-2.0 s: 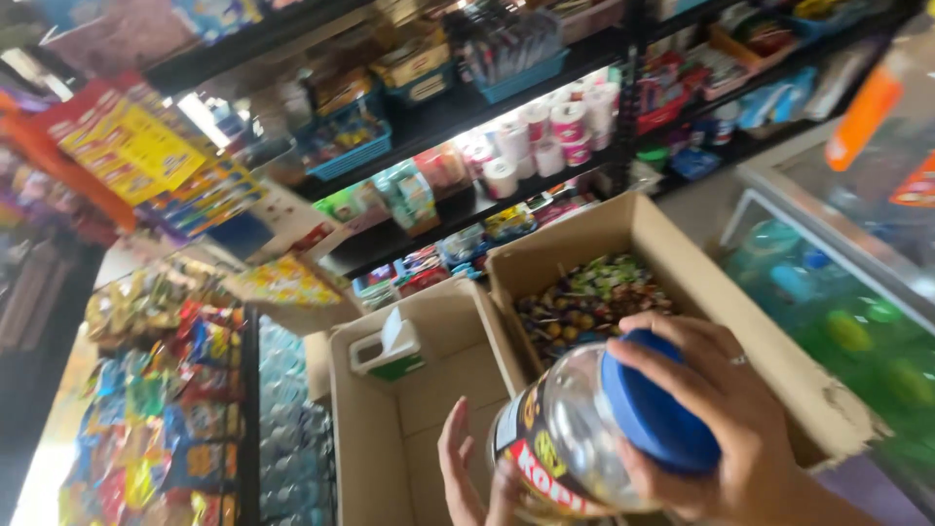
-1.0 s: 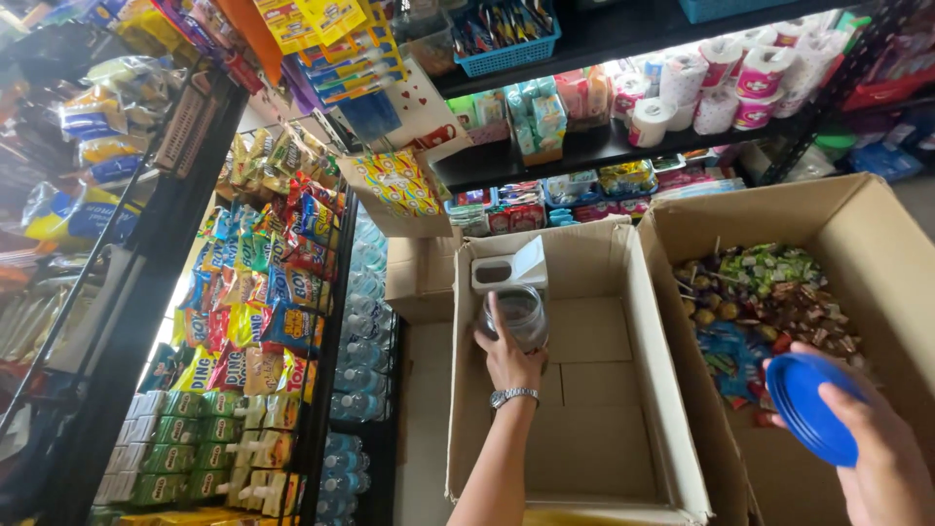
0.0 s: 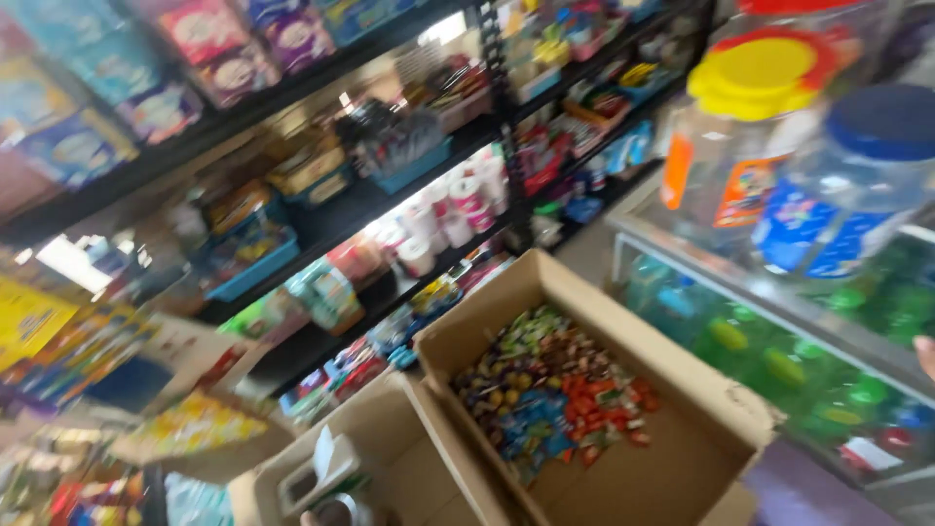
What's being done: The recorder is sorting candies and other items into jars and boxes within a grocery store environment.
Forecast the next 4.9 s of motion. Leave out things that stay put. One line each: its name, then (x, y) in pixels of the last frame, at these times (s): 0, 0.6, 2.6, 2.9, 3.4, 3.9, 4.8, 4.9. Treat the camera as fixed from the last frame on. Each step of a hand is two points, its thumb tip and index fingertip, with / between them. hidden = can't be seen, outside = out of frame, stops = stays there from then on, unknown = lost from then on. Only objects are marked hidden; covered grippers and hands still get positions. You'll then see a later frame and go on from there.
clear Kopiko jar with dark label: (345, 513) hidden outside stops
blue Kopiko jar lid: (775, 393) outside hidden hidden hidden hidden hidden hidden
clear Fres jar with blue label: (840, 205) (840, 205) outside outside outside outside hidden hidden
dark blue Fres jar lid: (885, 121) (885, 121) outside outside outside outside (671, 514) (748, 450)
left hand: (431, 472)/(372, 443) (737, 326)/(698, 271) outside outside outside outside unknown
right hand: (909, 341)/(897, 349) (919, 326)/outside (718, 487)/(649, 427) outside/(531, 523) outside/(475, 477) outside (703, 509)/(677, 495) (773, 452)/(764, 428)

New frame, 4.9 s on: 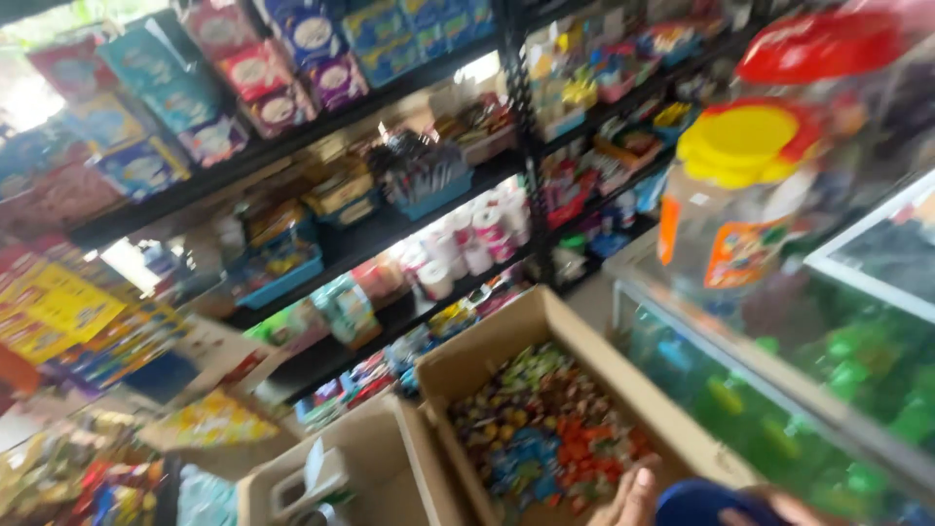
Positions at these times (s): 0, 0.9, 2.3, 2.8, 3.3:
dark blue Fres jar lid: (716, 507) outside hidden hidden hidden
large clear jar with orange label: (726, 231) (764, 236) hidden hidden (522, 512)
yellow flower-shaped lid with red handle: (742, 142) (794, 147) outside outside outside
left hand: (665, 492)/(631, 440) (839, 196)/(808, 96) outside outside outside
right hand: (738, 511)/(731, 486) (880, 381)/(910, 354) unknown

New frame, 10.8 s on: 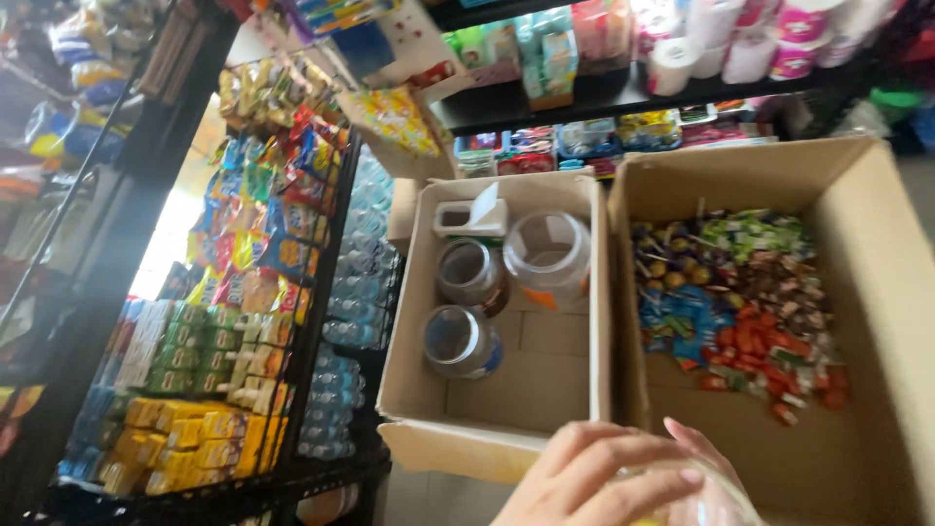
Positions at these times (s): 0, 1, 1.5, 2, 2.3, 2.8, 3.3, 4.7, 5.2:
small clear plastic jar: (687, 497) (538, 309) (543, 305) (521, 308) stops
handful of orange wrapped candies: hidden hidden hidden hidden hidden hidden (776, 319) (793, 363) (790, 342)
left hand: (671, 517)/(679, 466) (522, 329)/(550, 285) (530, 329)/(553, 279) (546, 311)/(539, 274) (584, 323)/(574, 293) (629, 322)/(617, 299) (747, 330)/(739, 308) (731, 336)/(721, 318) (719, 364)/(718, 358)
right hand: (660, 434)/(629, 458) (546, 382)/(548, 369) (546, 382)/(547, 368) (578, 376)/(571, 376) (711, 357)/(700, 359) (783, 339)/(794, 316) (779, 324)/(779, 318) (793, 359)/(784, 361) (782, 328)/(789, 316)

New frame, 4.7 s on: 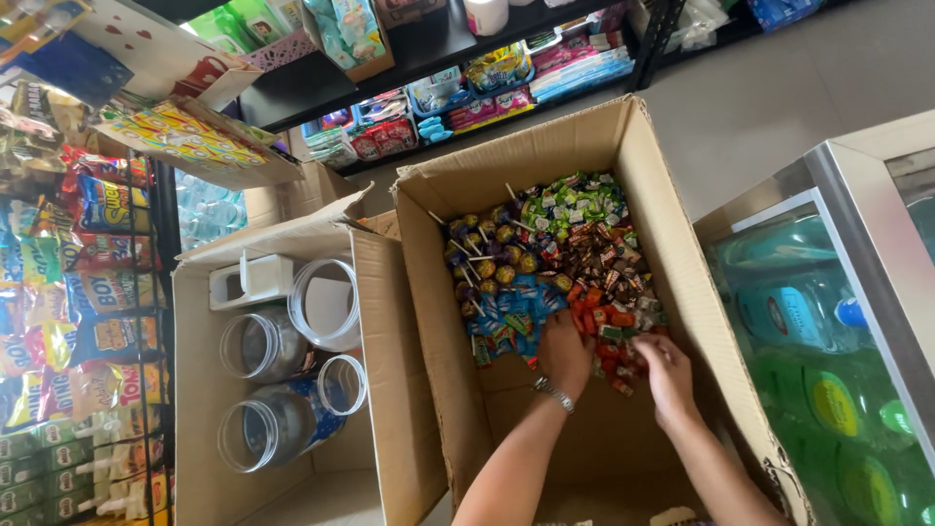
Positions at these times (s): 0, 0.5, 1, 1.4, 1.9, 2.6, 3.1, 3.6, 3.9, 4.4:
handful of orange wrapped candies: (640, 348) (631, 331) (623, 313) (650, 395) (677, 438) (639, 364) (615, 319) (672, 437) (660, 458) (655, 422)
handful of orange wrapped candies: hidden (567, 391) (560, 404) hidden hidden (555, 481) (560, 446) (531, 442) (513, 439) (481, 435)
left hand: (579, 336)/(567, 320) (553, 392)/(556, 381) (557, 391)/(564, 374) (608, 292)/(596, 297) (586, 295)/(576, 289) (549, 476)/(555, 468) (565, 418)/(570, 426) (586, 323)/(566, 319) (575, 323)/(569, 330) (473, 404)/(494, 417)
right hand: (639, 345)/(632, 347) (622, 317)/(629, 302) (622, 324)/(635, 312) (657, 389)/(639, 370) (680, 432)/(654, 411) (586, 323)/(615, 318) (617, 310)/(623, 320) (693, 409)/(653, 405) (658, 425)/(634, 423) (578, 339)/(580, 334)

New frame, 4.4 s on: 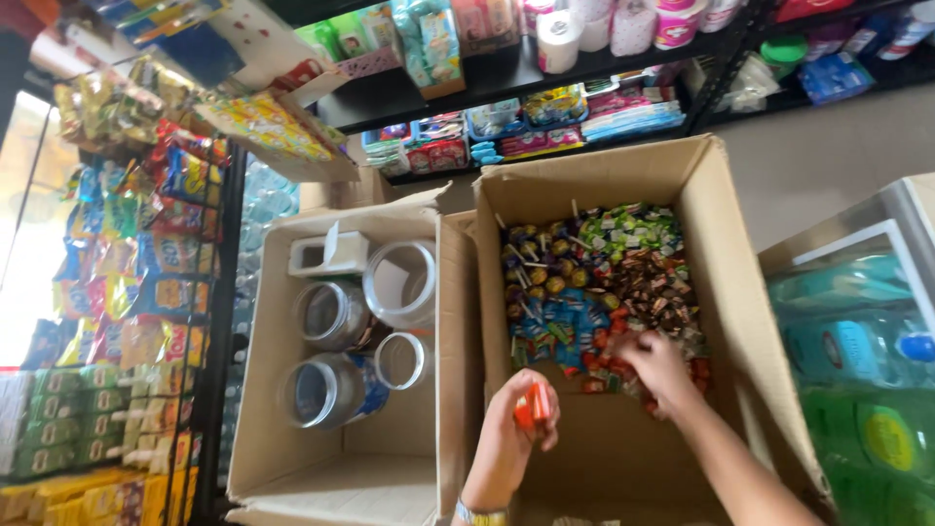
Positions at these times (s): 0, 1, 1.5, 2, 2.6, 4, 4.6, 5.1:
handful of orange wrapped candies: (683, 437) (683, 365) (679, 474) (673, 447) (638, 332) (679, 446) (659, 469) (661, 464)
handful of orange wrapped candies: (532, 408) (596, 399) (595, 354) (595, 320) (567, 456) (573, 355) (579, 350) (584, 345)
left hand: (528, 379)/(544, 394) (606, 370)/(604, 384) (588, 340)/(578, 329) (594, 327)/(589, 339) (561, 434)/(576, 430) (577, 335)/(578, 344) (590, 357)/(570, 346) (595, 345)/(587, 343)
right hand: (615, 349)/(616, 345) (685, 340)/(665, 348) (691, 454)/(658, 442) (677, 428)/(664, 422) (615, 308)/(612, 306) (695, 418)/(651, 415) (671, 449)/(629, 447) (672, 437)/(628, 438)

